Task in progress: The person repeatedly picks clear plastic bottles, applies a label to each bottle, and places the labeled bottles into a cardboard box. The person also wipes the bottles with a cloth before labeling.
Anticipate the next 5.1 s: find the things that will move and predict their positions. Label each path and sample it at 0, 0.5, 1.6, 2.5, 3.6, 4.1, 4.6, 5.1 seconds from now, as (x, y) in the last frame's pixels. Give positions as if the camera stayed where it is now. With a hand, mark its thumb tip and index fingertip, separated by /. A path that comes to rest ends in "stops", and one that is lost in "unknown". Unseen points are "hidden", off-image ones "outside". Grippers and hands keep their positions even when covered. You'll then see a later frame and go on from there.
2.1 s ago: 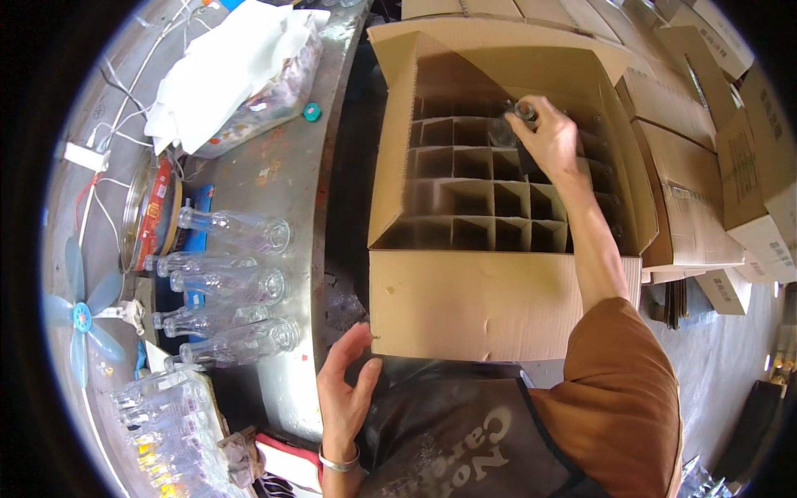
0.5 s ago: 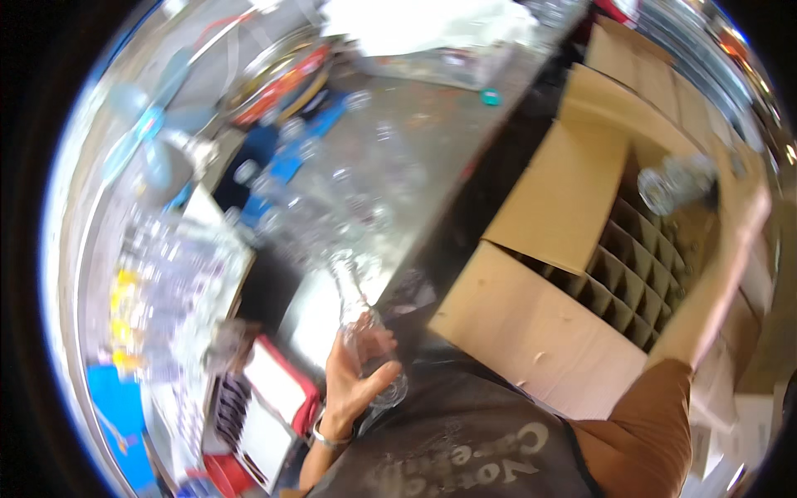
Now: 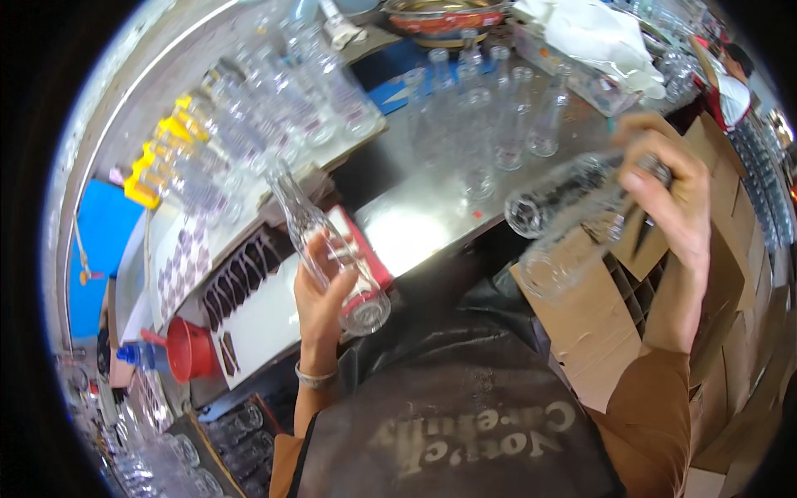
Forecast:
clear bottle: (330, 253) (324, 239) (318, 238) stops
pair of clear bottles: (577, 218) (412, 180) (410, 163) (399, 154) stops
black scraper card: (644, 232) hidden (444, 168) (425, 171) (416, 258) (414, 250) (400, 249) (384, 245)
black tie-shaped label: (232, 351) (232, 351) (232, 351) (232, 351) (223, 349) (257, 346) (280, 308) (321, 248)
left hand: (352, 271)/(331, 229) (325, 230)/(315, 217) (331, 255)/(303, 239) (337, 264)/(313, 244) (250, 332)/(225, 333) (289, 363)/(269, 347) (283, 242)/(281, 224) (318, 269)/(308, 243)
right hand: (617, 175)/(632, 165) (372, 140)/(392, 120) (401, 143)/(409, 118) (393, 144)/(382, 101) (386, 224)/(378, 214) (389, 215)/(381, 209) (372, 216)/(367, 211) (334, 213)/(334, 209)

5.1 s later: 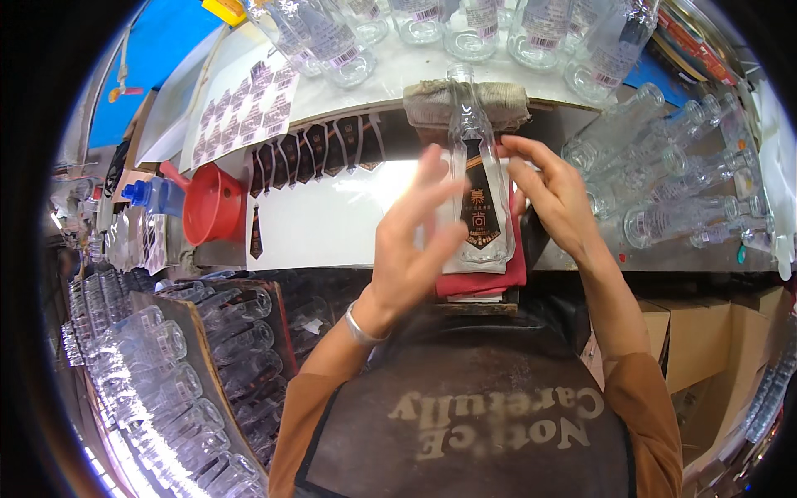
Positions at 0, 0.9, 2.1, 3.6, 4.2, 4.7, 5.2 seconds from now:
black scraper card: (543, 242) (518, 213) (526, 272) (509, 129) (492, 86) (508, 136) (506, 131)
left hand: (467, 237)/(469, 193) (483, 212)/(471, 153) (467, 207)/(448, 163) (475, 183)/(436, 110) (482, 184)/(425, 106) (455, 122)/(463, 145) (461, 122)/(464, 148)
right hand: (511, 166)/(503, 153) (479, 130)/(488, 152) (487, 204)/(496, 173) (513, 121)/(506, 94) (496, 86)/(480, 56) (515, 119)/(525, 98) (514, 116)/(523, 96)

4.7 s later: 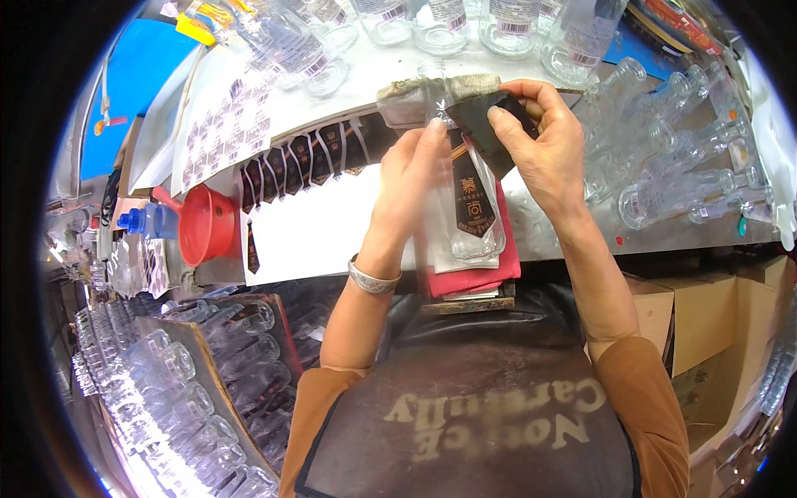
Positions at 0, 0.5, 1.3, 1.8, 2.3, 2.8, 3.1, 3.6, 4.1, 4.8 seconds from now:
clear bottle: (462, 174) (461, 174) (461, 177) (457, 177) (457, 172) (461, 174) (459, 175) (464, 176) (467, 158) (462, 159)
black scraper card: (488, 127) (485, 122) hidden hidden hidden (461, 120) (497, 164) (541, 229) hidden hidden
black tie-shaped label: (471, 193) (468, 192) (470, 206) (462, 196) (462, 184) (466, 190) (469, 191) (450, 189) (463, 172) (461, 176)
clear barcode label: hidden hidden hidden hidden hidden hidden hidden hidden (249, 139) (258, 119)
left hand: (432, 119)/(444, 141) (438, 118)/(445, 144) (400, 113)/(441, 129) (418, 117)/(442, 136) (422, 119)/(442, 141) (402, 143)/(404, 125) (453, 268)/(400, 171) (490, 253)/(415, 159) (402, 203)/(352, 147) (264, 134)/(259, 128)
right hand: (494, 109)/(502, 86) (492, 106)/(499, 85) (476, 185)/(454, 172) (504, 187)/(489, 169) (495, 221)/(477, 202) (473, 143)/(458, 124) (503, 252)/(485, 240) (532, 193)/(510, 208) (522, 221)/(518, 194) (509, 246)/(510, 199)

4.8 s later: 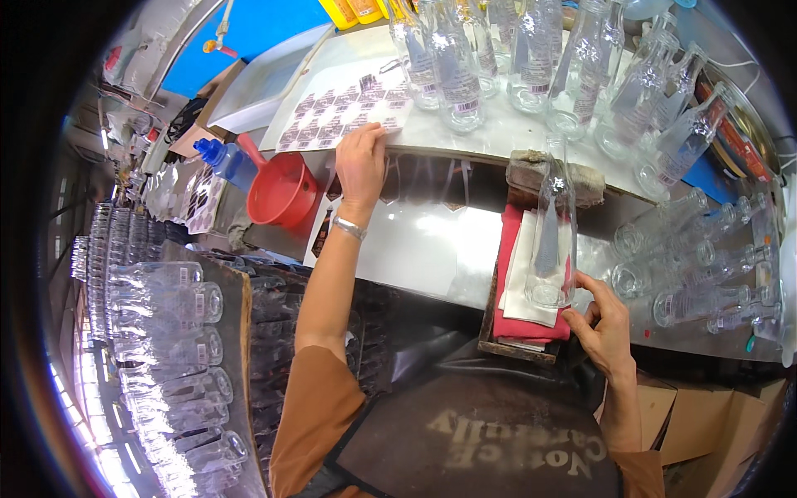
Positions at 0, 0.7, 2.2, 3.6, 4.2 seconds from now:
black scraper card: hidden hidden (581, 322) (577, 294) (569, 329)
clear barcode label: (390, 123) (384, 134) (559, 259) stops
left hand: (384, 138)/(382, 131) (374, 133)/(371, 129) (545, 261)/(552, 213) (534, 257)/(547, 213) (547, 257)/(563, 219)
right hand: (566, 313)/(578, 275) (559, 310)/(577, 263) (575, 253)/(567, 237) (562, 229)/(566, 214) (554, 271)/(564, 240)

